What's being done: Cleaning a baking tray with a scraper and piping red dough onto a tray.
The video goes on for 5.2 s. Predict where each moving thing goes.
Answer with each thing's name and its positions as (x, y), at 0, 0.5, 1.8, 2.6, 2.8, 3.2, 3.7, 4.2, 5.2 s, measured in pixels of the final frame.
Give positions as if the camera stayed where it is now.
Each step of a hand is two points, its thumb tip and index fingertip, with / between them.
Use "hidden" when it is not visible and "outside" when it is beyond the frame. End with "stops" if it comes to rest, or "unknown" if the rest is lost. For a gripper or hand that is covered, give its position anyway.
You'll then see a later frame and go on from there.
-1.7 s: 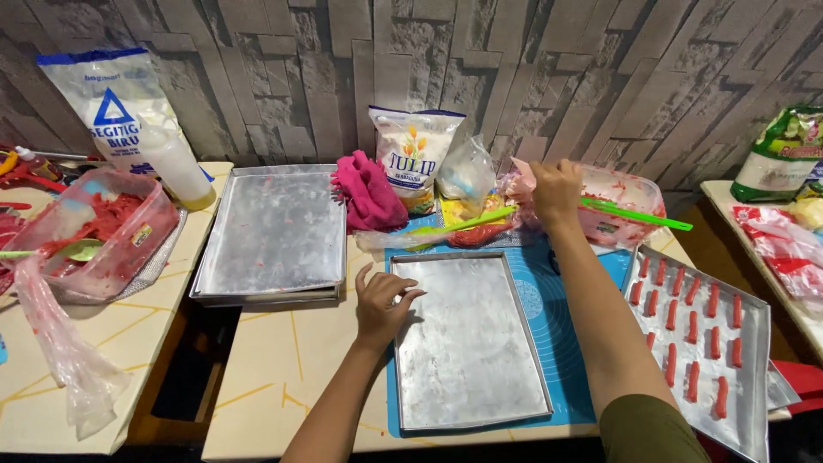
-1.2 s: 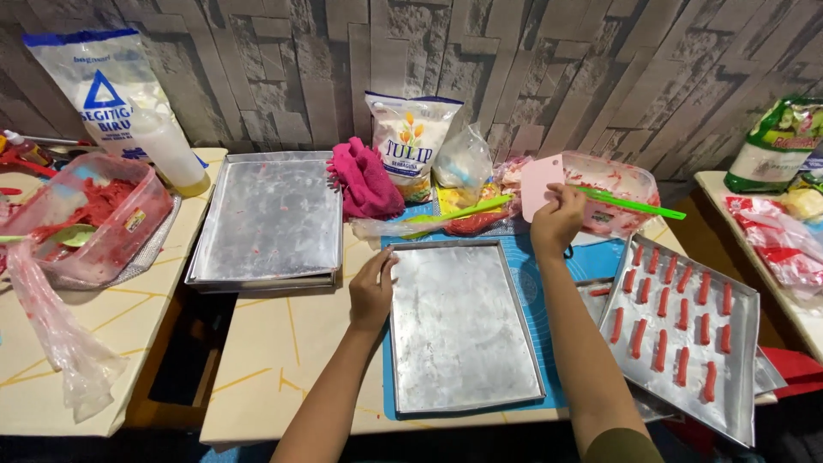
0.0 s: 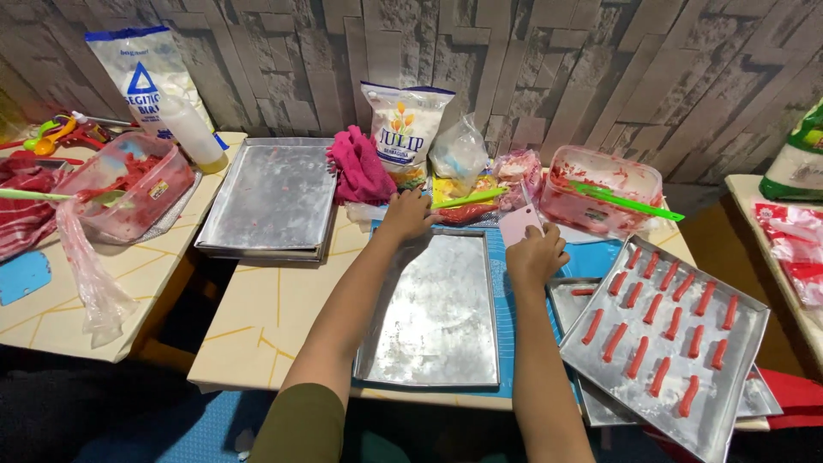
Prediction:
pink plastic dough scraper: (518, 226) (535, 241) (482, 256) (482, 256) (464, 245) (382, 274) (408, 346) (404, 344) (412, 337)
shallow metal baking tray: (431, 306) (431, 306) (434, 260) (430, 247) stops
piping bag of red dough: (435, 213) (436, 215) (313, 320) (484, 352) (489, 342) (490, 345) (486, 356) (461, 351) (466, 356)
left hand: (440, 218)/(426, 208) (429, 209)/(429, 207) (295, 328)/(304, 305) (457, 378)/(456, 384) (458, 366)/(454, 363) (454, 381)/(449, 365) (441, 406)/(445, 403) (440, 412)/(448, 410) (432, 426)/(448, 429)
right hand: (525, 242)/(526, 231) (527, 236)/(525, 225) (484, 222)/(497, 224) (505, 261)/(534, 229) (510, 259)/(536, 231) (514, 304)/(523, 303) (460, 397)/(461, 385) (455, 391)/(457, 381) (462, 393)/(439, 360)

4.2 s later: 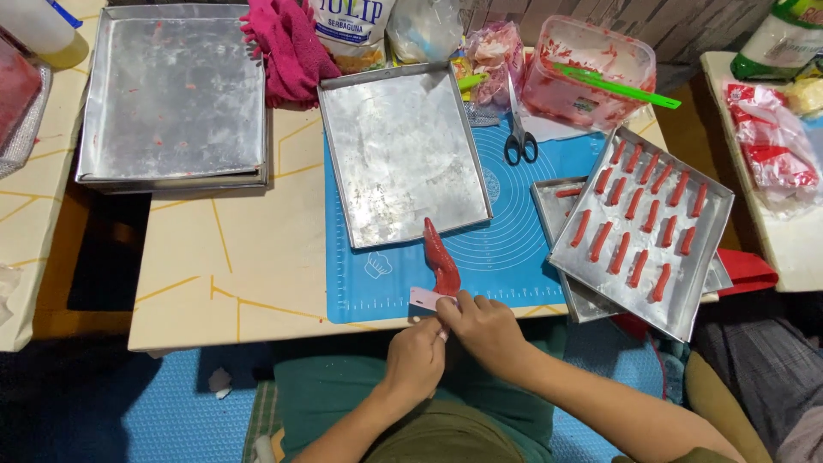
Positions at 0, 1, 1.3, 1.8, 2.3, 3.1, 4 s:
pink plastic dough scraper: (431, 301) (446, 294) (444, 291) (420, 281) (427, 294) (420, 335) (416, 330)
left hand: (440, 335)/(446, 331) (429, 347)/(445, 346) (430, 349)/(446, 348) (427, 349)/(444, 350) (432, 349)/(444, 354) (441, 357)/(451, 330) (431, 349)/(443, 332)
right hand: (452, 312)/(455, 304) (462, 315)/(436, 287) (474, 311)/(465, 288) (449, 297)/(449, 283) (463, 310)/(456, 300) (446, 337)/(443, 326) (448, 336)/(443, 317)

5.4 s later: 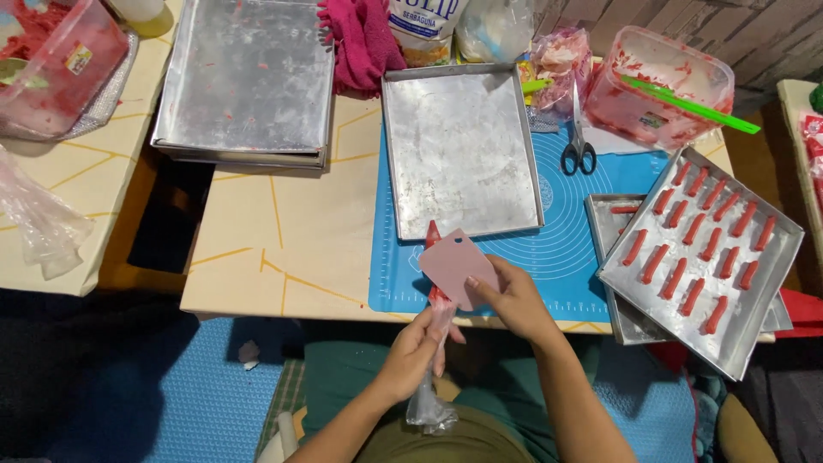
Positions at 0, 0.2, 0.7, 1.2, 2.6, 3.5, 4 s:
pink plastic dough scraper: (458, 269) (471, 251) (515, 183) (565, 186) (381, 276) (373, 286) (395, 245)
shallow metal baking tray: (460, 150) (460, 150) (455, 157) (513, 156) stops
piping bag of red dough: (438, 302) (409, 289) (359, 281) (373, 238) (390, 239) (377, 251) (387, 236)
left hand: (440, 327)/(453, 306) (406, 333)/(422, 307) (365, 314)/(378, 285) (372, 280)/(397, 264) (395, 307)/(409, 302) (387, 316)/(396, 327) (384, 327)/(395, 315)
right hand: (472, 284)/(470, 265) (483, 267)/(485, 243) (528, 194)/(531, 187) (571, 194)/(578, 193) (410, 272)/(399, 272) (388, 294)/(395, 281) (424, 258)/(414, 246)

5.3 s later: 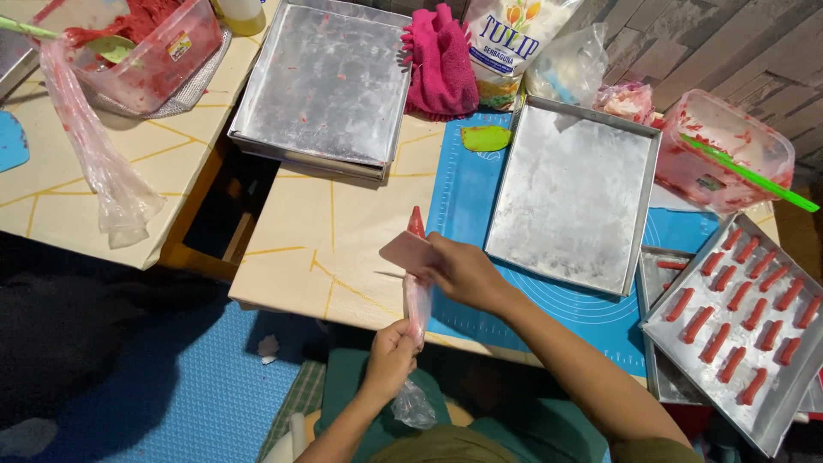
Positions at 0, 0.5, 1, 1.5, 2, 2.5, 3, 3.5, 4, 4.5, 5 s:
pink plastic dough scraper: (410, 252) (394, 260) (381, 268) (379, 305) (381, 308) (449, 210) (476, 210) (450, 189) (420, 202) stops
shallow metal baking tray: (572, 194) (572, 194) (572, 194) (572, 194) (572, 194) (572, 194) (572, 194) (572, 194) (579, 198) (586, 216) (530, 275)
piping bag of red dough: (415, 277) (406, 249) (403, 247) (402, 255) (396, 257) (399, 281) (564, 266) (606, 325) (615, 343) (622, 348) (637, 363)
left hand: (412, 343)/(423, 342) (410, 342)/(414, 349) (412, 341)/(415, 348) (407, 345)/(414, 353) (404, 349)/(413, 358) (402, 336)/(410, 293) (494, 340)/(519, 322) (501, 210)/(507, 164) (507, 185)/(501, 155) (522, 227)/(493, 195) (460, 301)/(454, 260)
right hand: (431, 276)/(431, 256) (415, 278)/(415, 266) (405, 276)/(405, 269) (399, 306)/(400, 300) (399, 304)/(401, 297) (450, 231)/(463, 221) (578, 269)/(555, 254) (604, 330)/(601, 298) (609, 350)/(605, 313) (608, 358)/(611, 320) (619, 380)/(625, 333)

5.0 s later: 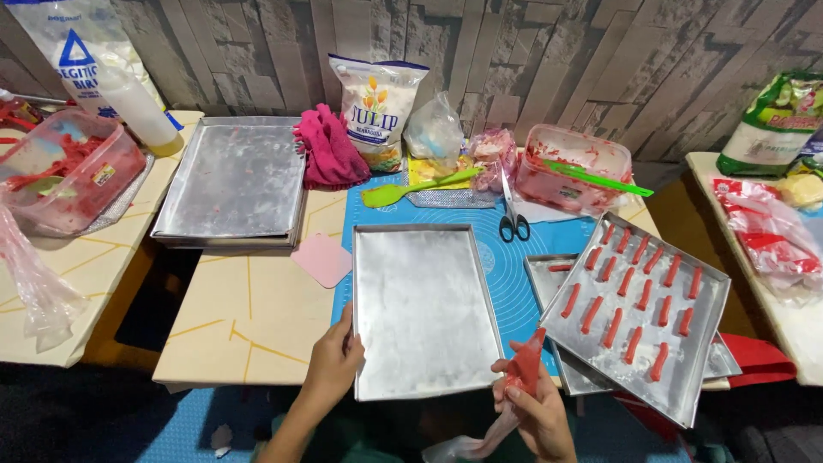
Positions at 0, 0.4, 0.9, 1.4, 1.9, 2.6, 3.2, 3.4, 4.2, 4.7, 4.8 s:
shallow metal baking tray: (423, 309) (438, 301) (438, 293) stops
piping bag of red dough: (523, 369) (509, 354) (473, 349) (455, 331) (439, 297) (388, 256) (381, 253) stops
left hand: (356, 344)/(349, 308) (387, 346)/(371, 308) (450, 381)/(457, 404) (444, 363)/(434, 399) (420, 344)/(410, 362) (385, 292)/(377, 312) (380, 286)/(370, 304) stops
right hand: (507, 388)/(513, 345) (521, 356)/(495, 324) (482, 352)/(465, 319) (455, 332)/(440, 315) (433, 294)/(433, 272) (390, 260)/(400, 262) (380, 256)/(394, 262) (380, 255)/(395, 264) (380, 254)/(391, 265) stops

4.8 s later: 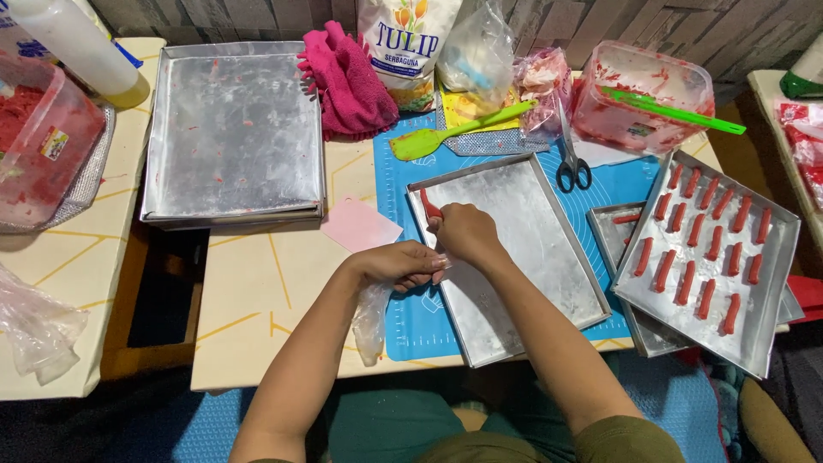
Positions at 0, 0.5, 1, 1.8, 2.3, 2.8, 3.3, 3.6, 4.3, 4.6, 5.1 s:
piping bag of red dough: (435, 219) (435, 225) (437, 232) (436, 233) (435, 234) (500, 259) (549, 307) (560, 329) (572, 349) (551, 364) (523, 361)
left hand: (444, 259)/(432, 279) (445, 262)/(432, 281) (445, 263)/(435, 283) (444, 266)/(433, 286) (443, 263)/(432, 284) (446, 297)/(443, 316) (480, 391)/(479, 396) (551, 414)/(545, 399) (551, 413)/(555, 406) (532, 431)/(542, 422) (512, 421)/(507, 426)
right hand: (433, 221)/(443, 234) (438, 225)/(446, 239) (441, 229)/(447, 239) (443, 232)/(447, 242) (444, 239)/(449, 240) (487, 252)/(486, 247) (532, 310)/(531, 268) (554, 333)/(541, 288) (555, 353)/(545, 314) (542, 365)/(529, 356) (548, 364)/(500, 315)

